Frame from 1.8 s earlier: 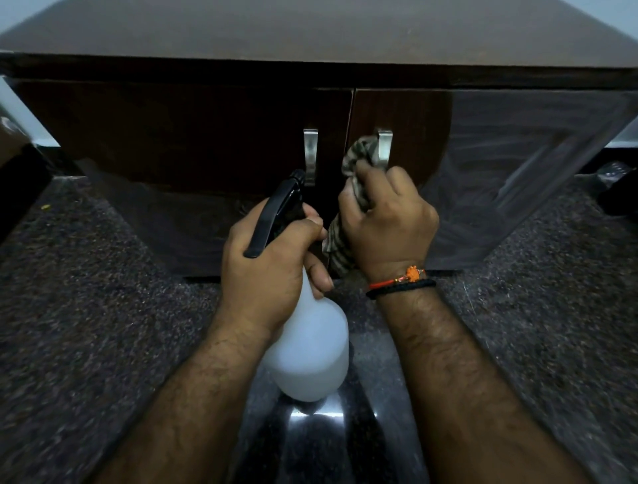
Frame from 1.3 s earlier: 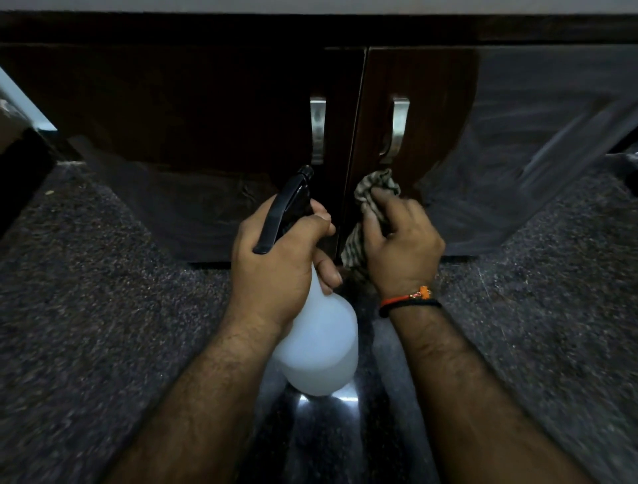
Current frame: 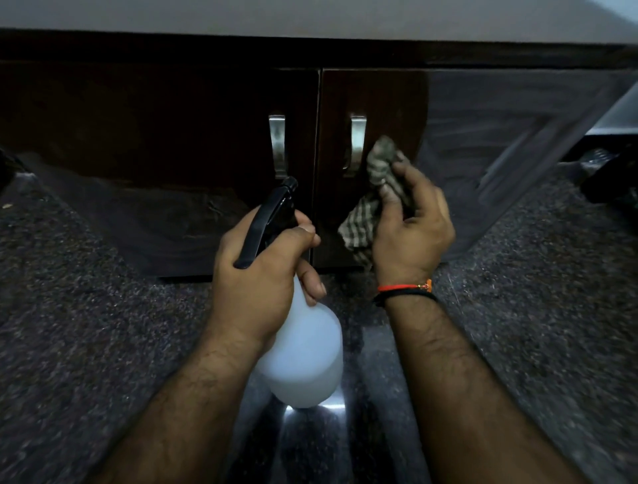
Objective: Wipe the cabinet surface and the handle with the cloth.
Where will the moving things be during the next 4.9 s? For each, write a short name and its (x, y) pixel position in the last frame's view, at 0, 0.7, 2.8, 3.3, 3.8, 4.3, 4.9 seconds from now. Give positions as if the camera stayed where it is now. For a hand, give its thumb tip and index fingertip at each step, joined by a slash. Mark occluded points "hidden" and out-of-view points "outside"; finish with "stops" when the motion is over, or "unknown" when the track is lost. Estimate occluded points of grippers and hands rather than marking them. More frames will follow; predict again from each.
white spray bottle with black trigger: (295, 315) (381, 302) (248, 329) (245, 328) (220, 339) (247, 336) (296, 326)
green checkered cloth: (373, 200) (417, 138) (270, 208) (267, 220) (175, 219) (317, 236) (442, 165)
left hand: (308, 227)/(313, 231) (399, 223)/(401, 223) (260, 239)/(262, 239) (253, 238)/(259, 237) (225, 254)/(229, 248) (254, 249)/(259, 248) (305, 240)/(312, 241)
right hand: (389, 189)/(399, 167) (447, 119)/(458, 92) (269, 229)/(269, 216) (267, 237)/(260, 217) (204, 237)/(196, 225) (332, 239)/(322, 224) (464, 155)/(478, 130)

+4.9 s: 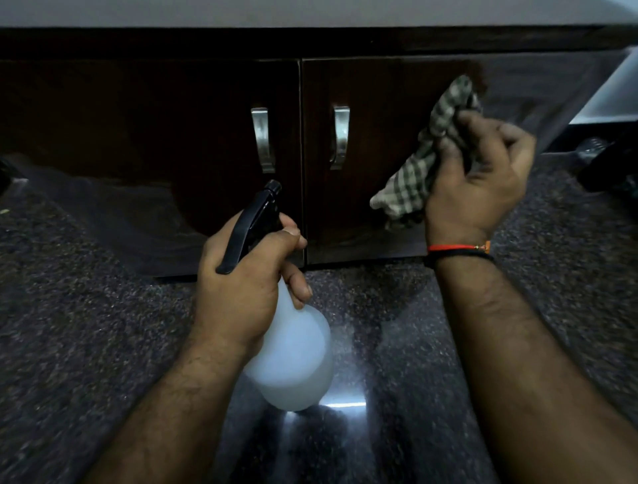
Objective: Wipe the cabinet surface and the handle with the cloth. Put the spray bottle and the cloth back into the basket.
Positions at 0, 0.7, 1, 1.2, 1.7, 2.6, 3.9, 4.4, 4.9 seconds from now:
white spray bottle with black trigger: (283, 317) (261, 315) (220, 327) (190, 337) (158, 353) (241, 325) hidden hidden hidden
green checkered cloth: (429, 155) (290, 79) (164, 101) (103, 143) (195, 233) (310, 199) hidden hidden hidden
left hand: (291, 232)/(297, 233) (269, 235)/(275, 235) (225, 243)/(228, 242) (189, 251)/(193, 253) (164, 262)/(168, 259) (250, 235)/(255, 235) unknown
right hand: (451, 143)/(463, 118) (344, 84)/(314, 71) (204, 89)/(190, 86) (143, 144)/(135, 139) (199, 252)/(206, 246) (327, 188)/(331, 170) unknown

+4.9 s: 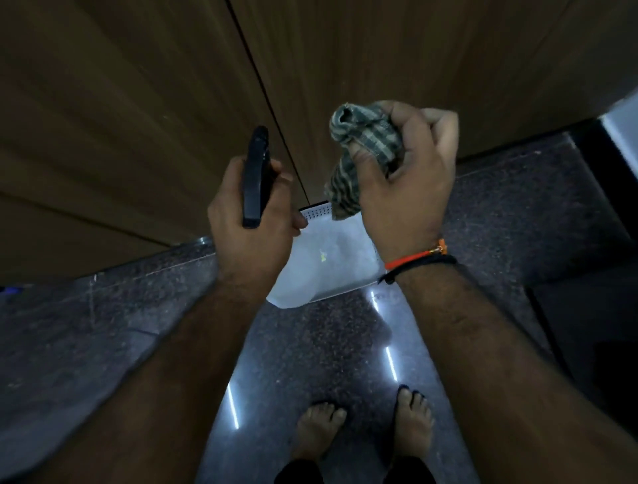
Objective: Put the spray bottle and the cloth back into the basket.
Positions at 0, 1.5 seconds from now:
white spray bottle with black trigger: (271, 234) (307, 257)
green checkered cloth: (359, 150) (337, 241)
left hand: (282, 173)/(279, 170) (323, 251)/(299, 236)
right hand: (364, 155)/(379, 115) (348, 253)/(342, 229)

